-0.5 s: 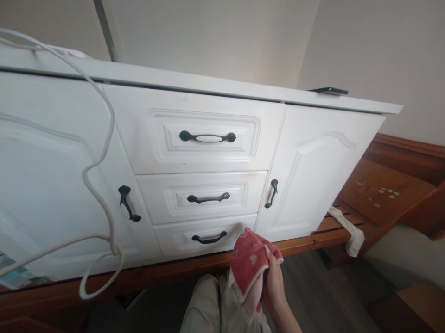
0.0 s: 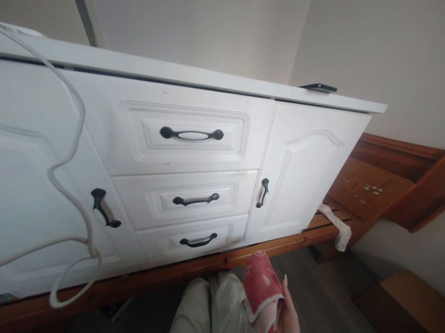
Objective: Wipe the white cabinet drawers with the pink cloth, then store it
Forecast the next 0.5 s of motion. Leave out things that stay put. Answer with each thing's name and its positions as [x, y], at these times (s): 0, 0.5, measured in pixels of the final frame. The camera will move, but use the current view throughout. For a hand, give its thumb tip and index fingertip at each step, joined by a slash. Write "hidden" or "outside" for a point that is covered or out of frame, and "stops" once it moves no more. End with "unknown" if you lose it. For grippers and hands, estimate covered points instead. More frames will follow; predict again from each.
pink patterned cloth: [262, 283] [244, 288]
right hand: [280, 279]/[265, 275] [263, 285]/[243, 284]

